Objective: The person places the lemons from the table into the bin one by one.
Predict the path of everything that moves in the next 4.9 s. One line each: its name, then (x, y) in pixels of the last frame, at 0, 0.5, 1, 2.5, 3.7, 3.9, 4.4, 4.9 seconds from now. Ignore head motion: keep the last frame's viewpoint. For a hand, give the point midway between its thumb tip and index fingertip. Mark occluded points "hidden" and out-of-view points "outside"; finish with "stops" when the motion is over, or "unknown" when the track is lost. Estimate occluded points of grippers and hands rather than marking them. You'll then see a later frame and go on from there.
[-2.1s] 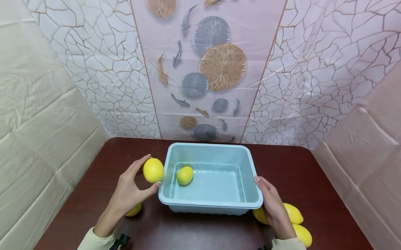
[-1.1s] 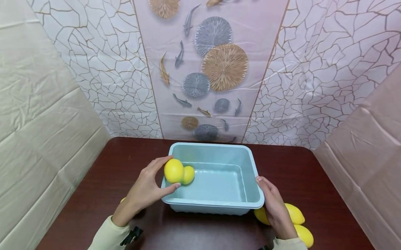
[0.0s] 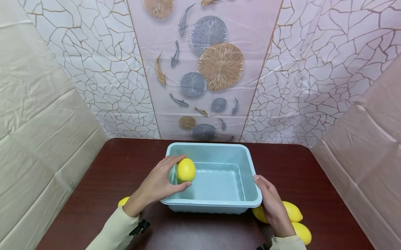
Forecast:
yellow lemon: (186, 169) (193, 169) (197, 167) (207, 181) stops
left hand: (193, 169) (198, 168) (203, 167) (194, 166) (171, 160) (171, 162) (172, 165) (172, 165)
right hand: (255, 174) (256, 173) (255, 173) (255, 173) (256, 173) (256, 174) (256, 177) (265, 182)

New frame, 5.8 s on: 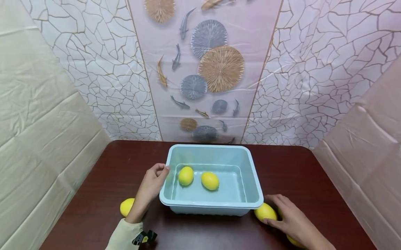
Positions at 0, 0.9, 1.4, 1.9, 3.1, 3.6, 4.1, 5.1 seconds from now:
yellow lemon: (266, 213) (264, 214) (266, 210) (270, 202) (278, 184) (271, 184) (257, 182) (243, 181)
right hand: (264, 207) (262, 212) (263, 207) (267, 199) (275, 179) (268, 179) (255, 179) (242, 179)

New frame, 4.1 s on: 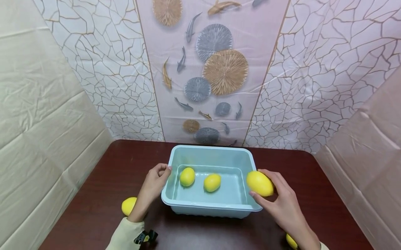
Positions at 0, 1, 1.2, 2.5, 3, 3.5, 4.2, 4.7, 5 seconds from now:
yellow lemon: (260, 183) (246, 182) (243, 182) (236, 177) (194, 197) stops
right hand: (257, 182) (244, 181) (241, 181) (235, 177) (237, 175) (249, 176) (273, 182) (282, 194) (283, 200)

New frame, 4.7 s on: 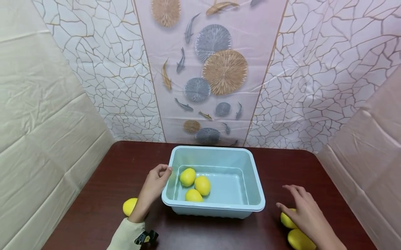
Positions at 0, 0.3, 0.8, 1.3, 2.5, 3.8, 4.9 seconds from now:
yellow lemon: (289, 219) (289, 219) (289, 219) (290, 217) (282, 207) (274, 191) (253, 180)
right hand: (283, 194) (284, 200) (283, 206) (289, 212) (282, 202) (274, 183) (252, 176)

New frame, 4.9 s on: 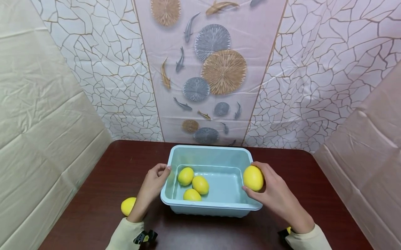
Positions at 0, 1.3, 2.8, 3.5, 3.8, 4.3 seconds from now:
yellow lemon: (254, 178) (242, 174) (221, 178) stops
right hand: (251, 176) (241, 172) (240, 168) (253, 177) (263, 184) (281, 196)

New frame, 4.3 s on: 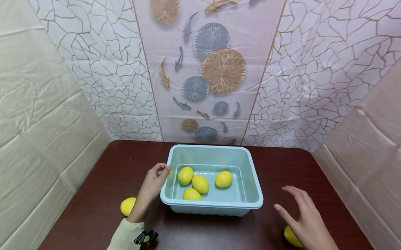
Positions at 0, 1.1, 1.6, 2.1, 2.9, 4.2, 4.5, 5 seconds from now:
yellow lemon: (294, 236) (294, 236) (292, 236) (287, 235) (287, 226) (280, 206) (282, 202) (276, 196)
right hand: (281, 195) (287, 223) (286, 227) (284, 231) (283, 220) (279, 203) (282, 200) (275, 194)

